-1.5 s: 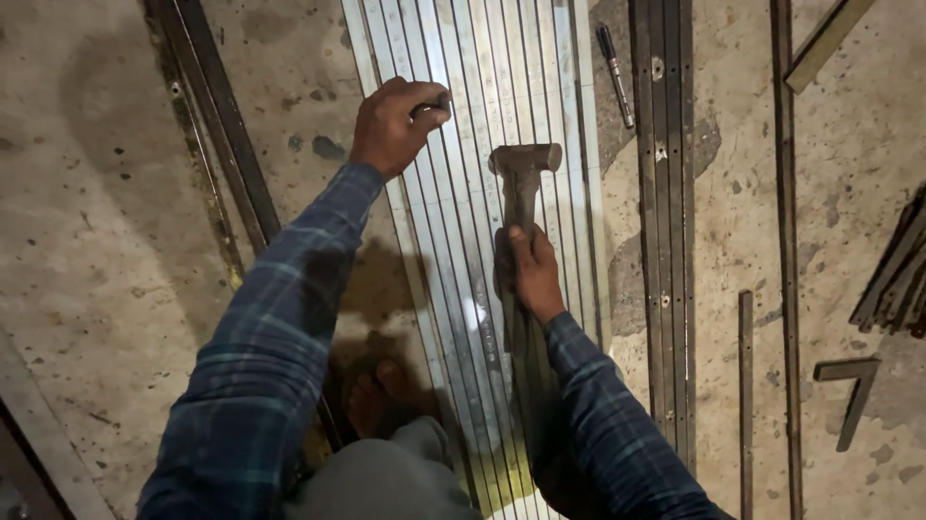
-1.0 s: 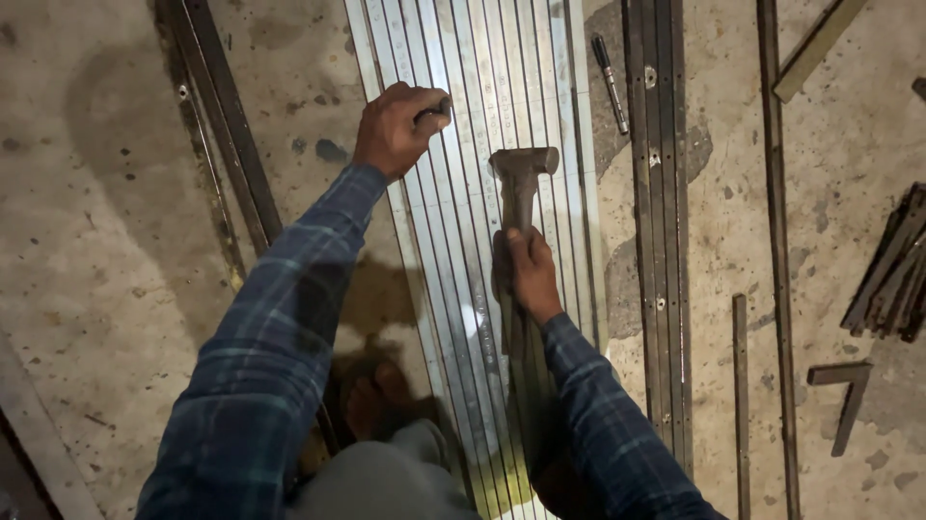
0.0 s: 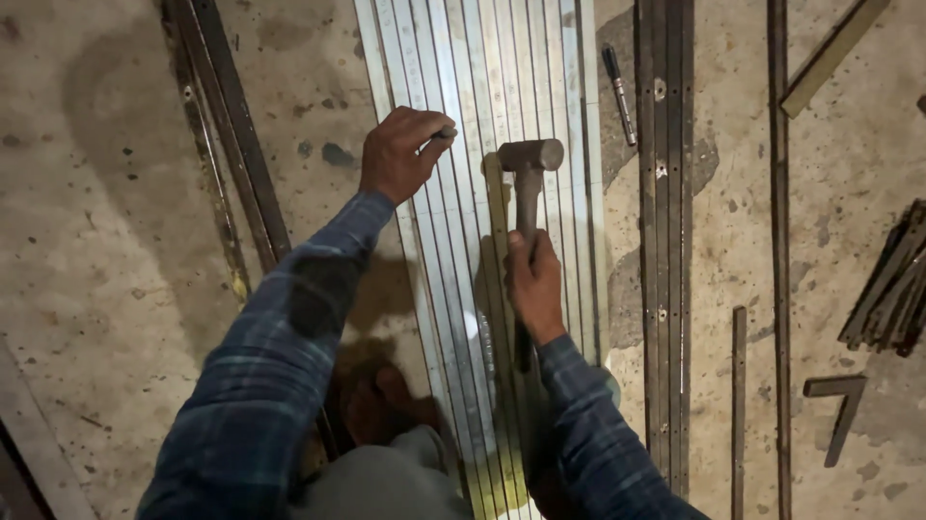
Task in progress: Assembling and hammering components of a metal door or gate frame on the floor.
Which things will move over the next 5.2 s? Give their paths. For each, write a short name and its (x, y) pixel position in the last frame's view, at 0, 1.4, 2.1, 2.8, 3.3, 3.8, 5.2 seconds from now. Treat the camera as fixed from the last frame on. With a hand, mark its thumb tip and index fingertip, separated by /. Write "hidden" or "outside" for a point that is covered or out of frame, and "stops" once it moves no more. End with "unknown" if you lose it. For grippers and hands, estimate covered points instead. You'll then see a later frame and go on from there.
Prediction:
short-handled steel hammer: (528, 208) (522, 230) (496, 187) (534, 227) stops
small metal center punch: (444, 133) (443, 125) (449, 113) (454, 101) stops
left hand: (449, 138)/(448, 129) (449, 133)/(450, 123) (446, 134)/(452, 131) (466, 110)/(466, 92) (466, 115)/(466, 97) stops
right hand: (517, 233)/(516, 250) (514, 253)/(520, 256) (503, 224)/(521, 205) (532, 244)/(519, 259) stops

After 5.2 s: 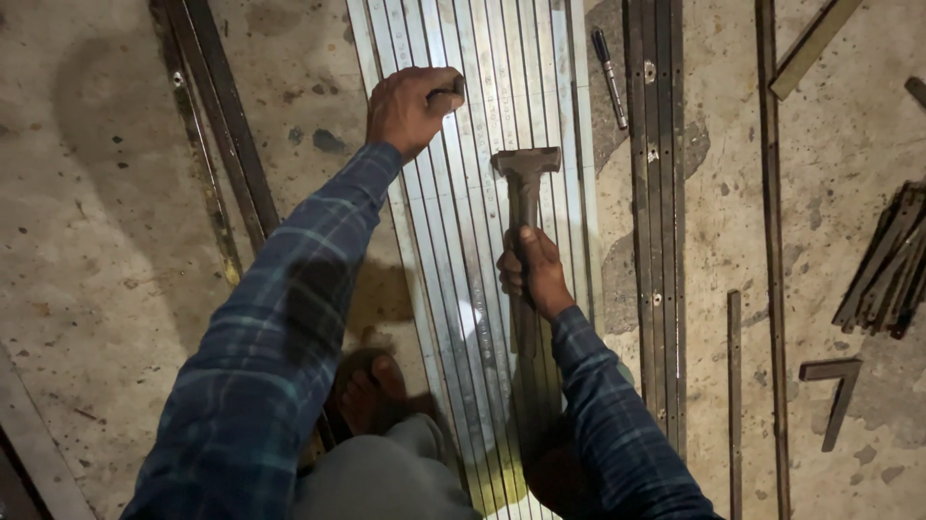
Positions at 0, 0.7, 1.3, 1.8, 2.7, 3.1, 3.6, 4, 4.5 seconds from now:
short-handled steel hammer: (527, 207) (564, 156) (533, 210) (533, 207) (548, 143) (547, 170) (542, 194) stops
small metal center punch: (450, 88) (462, 105) (448, 82) (453, 88) (467, 100) (450, 84) (451, 84) (467, 86) (469, 85)
left hand: (456, 95)/(456, 88) (454, 109)/(458, 98) (463, 93)/(457, 74) (460, 98)/(460, 83) (451, 102)/(463, 92) (457, 96)/(458, 85) (462, 97)/(462, 83) (478, 97)/(476, 84) (477, 95)/(477, 80)
right hand: (524, 225)/(511, 245) (525, 195)/(538, 193) (529, 233)/(516, 246) (526, 228)/(515, 242) (522, 189)/(522, 205) (530, 198)/(526, 215) (531, 216)/(522, 225) stops

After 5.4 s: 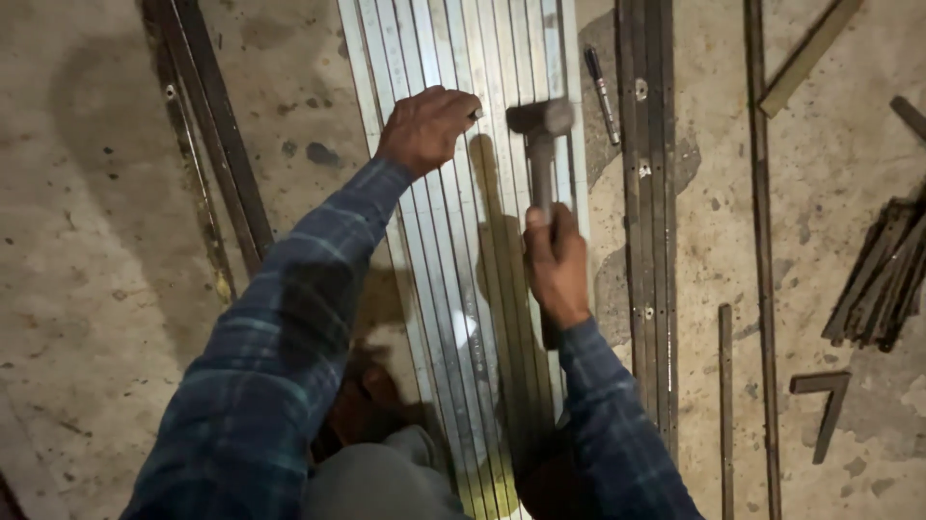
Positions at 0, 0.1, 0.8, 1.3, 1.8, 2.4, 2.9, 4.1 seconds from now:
short-handled steel hammer: (541, 173) (581, 171) (548, 217) (547, 213) (544, 201) (547, 191) (545, 222) (544, 219)
small metal center punch: (475, 114) (477, 114) (472, 93) (476, 96) (482, 107) (480, 97) (487, 86) (476, 96)
left hand: (466, 118)/(472, 108) (461, 118)/(472, 111) (484, 106)/(483, 90) (486, 106)/(486, 91) (483, 114)/(487, 98) (482, 108)/(481, 89) (496, 98)/(496, 83) (486, 108)/(486, 91)
right hand: (530, 211)/(530, 230) (544, 210)/(541, 212) (537, 240)/(524, 252) (535, 234)/(527, 250) (540, 226)/(537, 245) (534, 225)/(533, 240) (535, 246)/(524, 260) (536, 243)/(526, 254)

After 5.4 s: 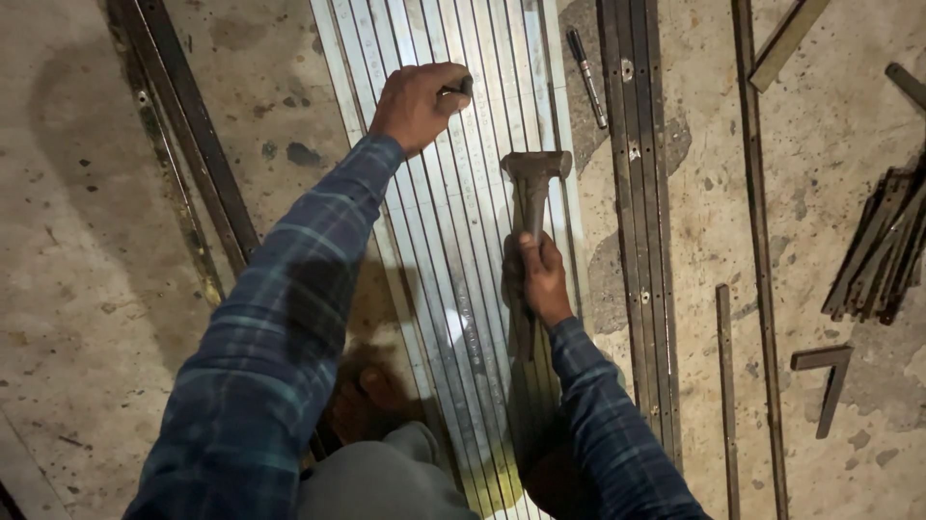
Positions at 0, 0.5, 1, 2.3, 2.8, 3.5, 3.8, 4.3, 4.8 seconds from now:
short-handled steel hammer: (534, 211) (530, 204) (523, 138) (531, 209) (530, 208) (530, 209) (530, 208) (575, 153) (540, 210)
small metal center punch: (457, 88) (462, 89) (465, 97) (470, 84) (472, 83) (473, 83) (473, 85) (484, 97) (458, 72)
left hand: (466, 97)/(465, 80) (466, 100)/(466, 82) (464, 107)/(466, 89) (480, 92)/(478, 80) (480, 91)/(476, 79) (480, 92)/(478, 82) (481, 95)/(477, 80) (480, 101)/(483, 90) (469, 85)/(470, 70)
right hand: (527, 233)/(517, 249) (526, 230)/(522, 237) (506, 159)/(525, 172) (523, 233)/(510, 244) (521, 231)/(511, 247) (521, 231)/(511, 247) (521, 232)/(510, 246) (544, 195)/(543, 212) (526, 240)/(519, 245)

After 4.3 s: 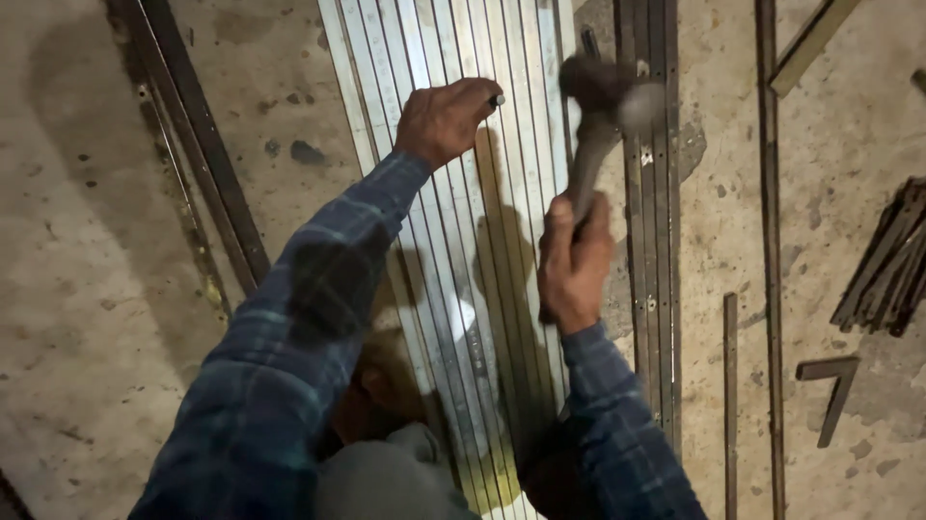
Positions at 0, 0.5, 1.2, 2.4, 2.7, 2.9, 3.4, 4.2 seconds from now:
short-handled steel hammer: (589, 162) (549, 216) (545, 217) (608, 187) (545, 180) (545, 210) (547, 189) (549, 195)
small metal center punch: (496, 100) (470, 73) (483, 88) (502, 105) (491, 100) (467, 64) (499, 81) (499, 81)
left hand: (492, 104)/(495, 92) (481, 87)/(483, 72) (493, 98)/(491, 84) (485, 104)/(498, 93) (485, 101)/(491, 89) (476, 82)/(475, 55) (508, 94)/(507, 77) (513, 94)/(508, 80)
right hand: (555, 204)/(553, 220) (534, 246)/(526, 250) (531, 243)/(523, 252) (543, 210)/(541, 218) (526, 211)/(527, 230) (531, 233)/(523, 248) (536, 211)/(532, 231) (543, 211)/(531, 239)

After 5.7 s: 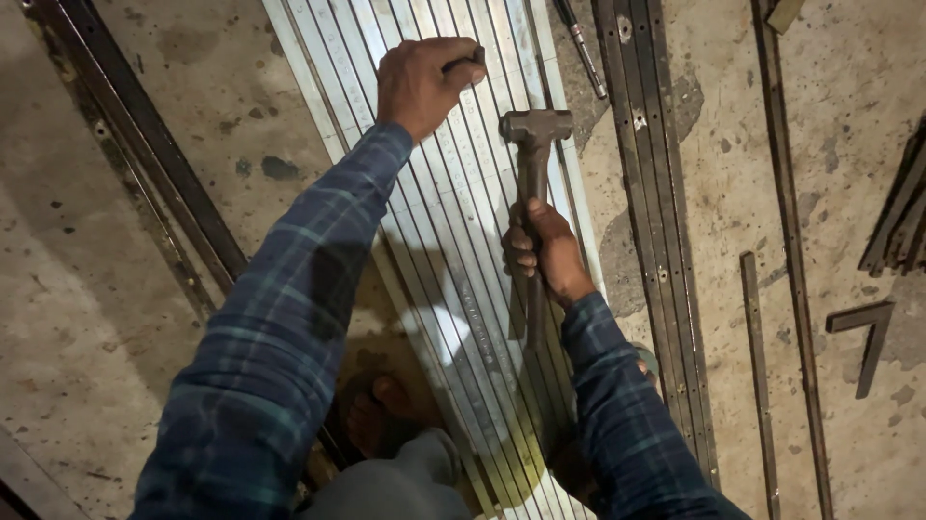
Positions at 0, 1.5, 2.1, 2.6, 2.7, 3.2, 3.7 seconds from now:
short-handled steel hammer: (534, 176) (543, 212) (546, 209) (546, 210) (546, 209) (546, 210) (579, 161)
small metal center punch: (467, 59) (482, 59) (485, 57) (490, 56) (493, 57) (493, 59) (503, 76)
left hand: (481, 68)/(476, 56) (497, 69)/(496, 53) (496, 66)/(493, 55) (497, 66)/(494, 52) (498, 68)/(495, 54) (496, 71)/(493, 58) (492, 80)/(500, 69)
right hand: (534, 197)/(521, 224) (536, 236)/(524, 250) (542, 233)/(528, 254) (540, 231)/(526, 252) (540, 231)/(527, 251) (540, 231)/(527, 251) (563, 209)/(559, 215)

